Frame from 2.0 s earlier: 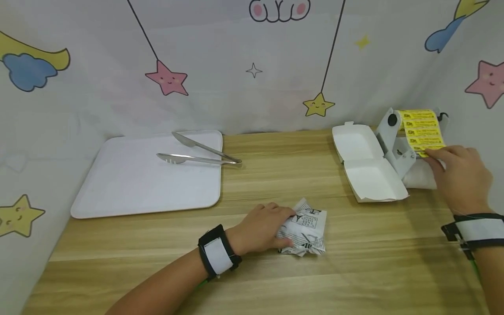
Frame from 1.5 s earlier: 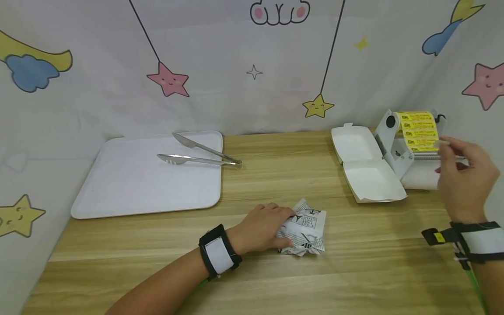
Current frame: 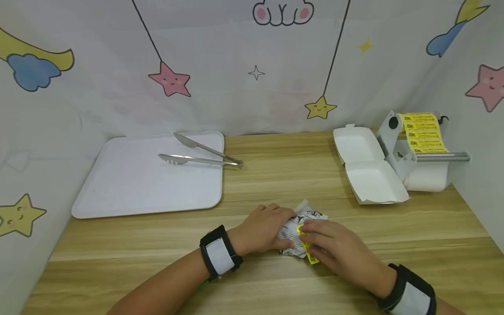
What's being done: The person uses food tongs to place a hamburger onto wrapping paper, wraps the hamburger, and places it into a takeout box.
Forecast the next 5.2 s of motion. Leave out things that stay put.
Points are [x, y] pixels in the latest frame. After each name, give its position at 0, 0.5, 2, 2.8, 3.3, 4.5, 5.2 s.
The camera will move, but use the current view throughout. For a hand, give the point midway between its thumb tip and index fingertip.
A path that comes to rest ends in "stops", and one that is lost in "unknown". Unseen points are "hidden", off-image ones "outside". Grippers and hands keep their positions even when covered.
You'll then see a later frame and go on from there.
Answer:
paper-wrapped hamburger: [300, 230] [301, 230] [304, 231] [280, 228] [280, 228] [280, 228] [256, 243]
yellow label sticker: [308, 248] [307, 241] [308, 239] [284, 236] [284, 236] [284, 236] [253, 248]
clamshell takeout box: [369, 164] [369, 164] [369, 164] [366, 163] [365, 166] [325, 224] [313, 229]
left hand: [291, 228] [291, 227] [298, 214] [373, 195] [379, 224] [321, 299] [264, 238]
right hand: [296, 244] [300, 243] [354, 195] [391, 190] [389, 195] [349, 248] [341, 233]

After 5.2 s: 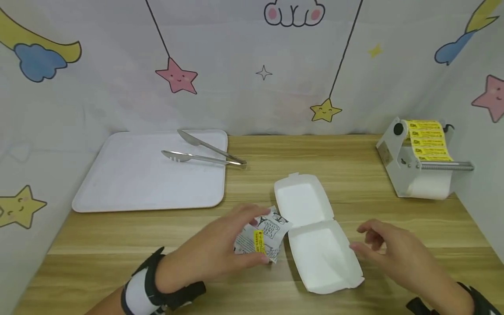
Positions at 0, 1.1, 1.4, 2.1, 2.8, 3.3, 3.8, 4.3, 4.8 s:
paper-wrapped hamburger: [262, 236] [258, 241] [273, 234] [337, 257] [327, 260] stops
yellow label sticker: [259, 242] [257, 247] [272, 240] [338, 264] [327, 269] stops
clamshell takeout box: [315, 231] [315, 231] [315, 231] [315, 231] [315, 231] [315, 231] [316, 227] [321, 232] [322, 249]
left hand: [266, 237] [245, 235] [258, 229] [308, 254] [306, 252] [276, 185] [280, 176] [287, 187] [300, 248]
right hand: [343, 237] [258, 236] [273, 228] [329, 250] [321, 260] [336, 199] [332, 189] [339, 195] [336, 241]

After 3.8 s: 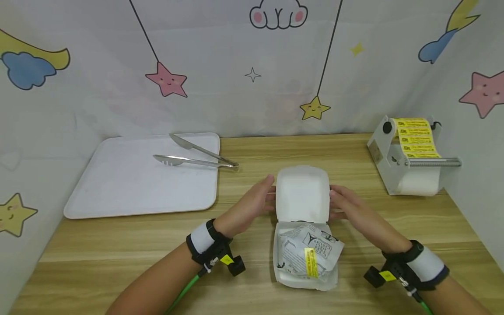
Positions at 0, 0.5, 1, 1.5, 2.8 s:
clamshell takeout box: [304, 226] [308, 230] [309, 248] [310, 252] [307, 245]
left hand: [270, 177] [276, 187] [290, 248] [292, 262] [297, 257]
right hand: [322, 188] [328, 194] [326, 239] [325, 263] [303, 261]

